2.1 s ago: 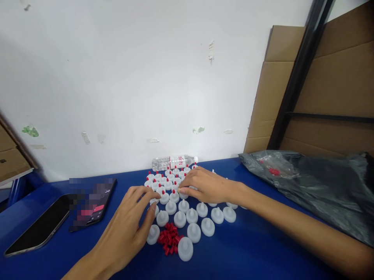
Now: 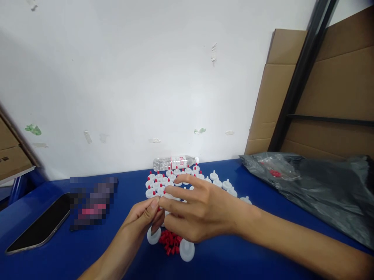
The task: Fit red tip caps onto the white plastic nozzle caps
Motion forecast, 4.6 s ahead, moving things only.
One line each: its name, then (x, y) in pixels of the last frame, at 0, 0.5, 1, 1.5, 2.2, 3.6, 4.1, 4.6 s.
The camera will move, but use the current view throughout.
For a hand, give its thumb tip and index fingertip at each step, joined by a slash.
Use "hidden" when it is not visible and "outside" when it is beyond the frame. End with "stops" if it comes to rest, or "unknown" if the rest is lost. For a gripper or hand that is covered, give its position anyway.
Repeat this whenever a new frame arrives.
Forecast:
white plastic nozzle cap: (165, 208) (175, 197) (175, 197) (175, 197) (175, 197) hidden hidden hidden
red tip cap: (160, 208) (174, 191) (174, 191) (174, 191) hidden hidden hidden hidden
left hand: (164, 201)/(152, 223) (168, 217)/(163, 230) (171, 235)/(176, 242) (169, 231)/(178, 229) (166, 220)/(175, 220) (156, 214)/(149, 237) (161, 214)/(171, 210) (152, 198)/(158, 193)
right hand: (169, 212)/(176, 220) (182, 175)/(179, 170) unknown

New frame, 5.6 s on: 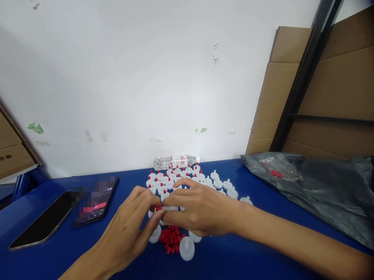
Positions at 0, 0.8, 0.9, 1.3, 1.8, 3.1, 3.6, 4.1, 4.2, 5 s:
white plastic nozzle cap: (169, 208) (178, 185) (178, 188) (177, 189) hidden hidden hidden hidden hidden hidden
white plastic nozzle cap: hidden hidden hidden hidden hidden hidden (163, 201) (173, 185) (174, 183) hidden
left hand: (158, 209)/(159, 213) (172, 229)/(183, 224) (170, 230)/(177, 234) (170, 240)/(178, 252) (162, 212)/(167, 199) (147, 195)/(154, 196) (152, 199)/(155, 202) (154, 200)/(150, 217) (162, 210)/(162, 218) (164, 233)/(177, 241)
right hand: (174, 217)/(168, 219) (181, 193)/(178, 195) (181, 196)/(177, 198) (181, 197)/(178, 199) (177, 201)/(175, 204) (163, 211)/(161, 199) (161, 212)/(156, 203) (171, 193)/(166, 191) (169, 193)/(166, 185) (167, 193)/(165, 189)

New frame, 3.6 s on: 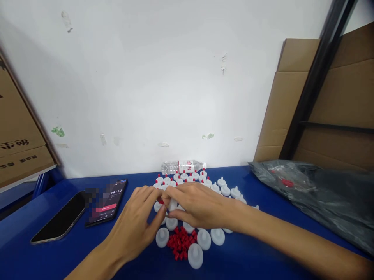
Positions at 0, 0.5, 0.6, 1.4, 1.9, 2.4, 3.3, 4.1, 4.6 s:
white plastic nozzle cap: (173, 205) (183, 189) (184, 188) hidden hidden hidden hidden hidden hidden
white plastic nozzle cap: hidden hidden hidden hidden hidden hidden (210, 177) (194, 191) (176, 206)
left hand: (163, 203)/(165, 205) (166, 203)/(161, 220) (172, 213)/(173, 221) (174, 237)/(186, 246) (165, 218)/(180, 220) (155, 198)/(161, 203) (156, 201)/(162, 205) (171, 210)/(169, 213) (168, 207)/(166, 220)
right hand: (171, 215)/(167, 206) (181, 197)/(176, 195) (179, 197)/(175, 189) (177, 197)/(174, 193) (177, 197)/(172, 195) unknown

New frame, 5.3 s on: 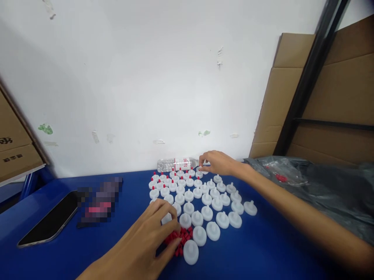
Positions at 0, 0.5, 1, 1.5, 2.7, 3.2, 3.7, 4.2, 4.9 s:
white plastic nozzle cap: hidden hidden hidden hidden hidden hidden (187, 194) (178, 207) (203, 146)
left hand: (177, 233)/(180, 244) (176, 231)/(183, 241) (166, 215)/(175, 220) (163, 209)/(164, 217) (175, 226)/(182, 231) (171, 220)/(178, 227) (171, 213)/(172, 207) (170, 217)/(170, 227) (147, 185)/(136, 212)
right hand: (201, 169)/(202, 166) (201, 172)/(202, 172) (195, 167)/(197, 165) (170, 223)/(159, 212) (200, 166)/(202, 170) (197, 161)/(205, 169) (183, 190)/(182, 191) (176, 230)/(173, 218) (198, 153)/(196, 155)

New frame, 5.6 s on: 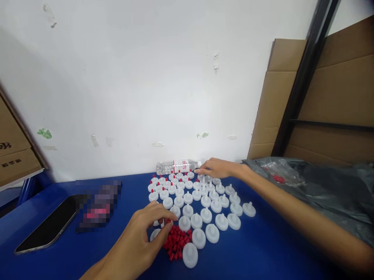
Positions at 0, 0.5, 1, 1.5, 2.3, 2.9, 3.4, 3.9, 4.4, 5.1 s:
white plastic nozzle cap: hidden hidden (178, 200) (170, 209) (196, 172) hidden hidden hidden hidden hidden
white plastic nozzle cap: hidden hidden hidden hidden hidden hidden hidden (188, 176) (177, 189) (162, 203)
left hand: (172, 220)/(179, 220) (176, 229)/(182, 228) (166, 211)/(165, 212) (162, 210)/(160, 222) (175, 235)/(182, 242) (166, 225)/(180, 229) (148, 219)/(171, 201) (147, 221)/(161, 186) (153, 205)/(156, 185) (160, 203)/(157, 219)
right hand: (195, 173)/(207, 179) (197, 184)/(199, 182) (178, 201)/(175, 198) (168, 216)/(170, 205) (191, 176)/(193, 173) (194, 183)/(195, 182) (188, 183)/(187, 184) (183, 181)/(182, 176) (175, 199)/(172, 195) (168, 200)/(165, 210)

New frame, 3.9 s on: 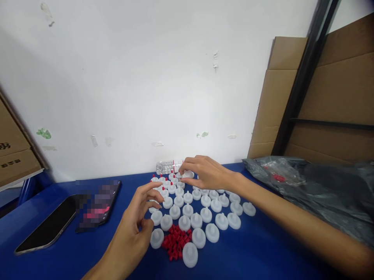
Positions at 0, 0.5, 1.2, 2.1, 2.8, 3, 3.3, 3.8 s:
white plastic nozzle cap: (188, 176) (177, 189) (162, 203) (191, 178) hidden hidden hidden hidden
left hand: (147, 221)/(161, 185) (153, 205)/(156, 185) (160, 203)/(157, 219) (172, 238)/(183, 245) (171, 235)/(182, 242) (168, 233)/(182, 238) (166, 232)/(183, 234) (162, 211)/(167, 199)
right hand: (183, 181)/(182, 176) (175, 199)/(172, 195) (168, 200)/(165, 210) (184, 182)/(189, 185) (185, 174)/(191, 178) (189, 172)/(196, 178) (188, 174)/(197, 181) (176, 204)/(174, 198)

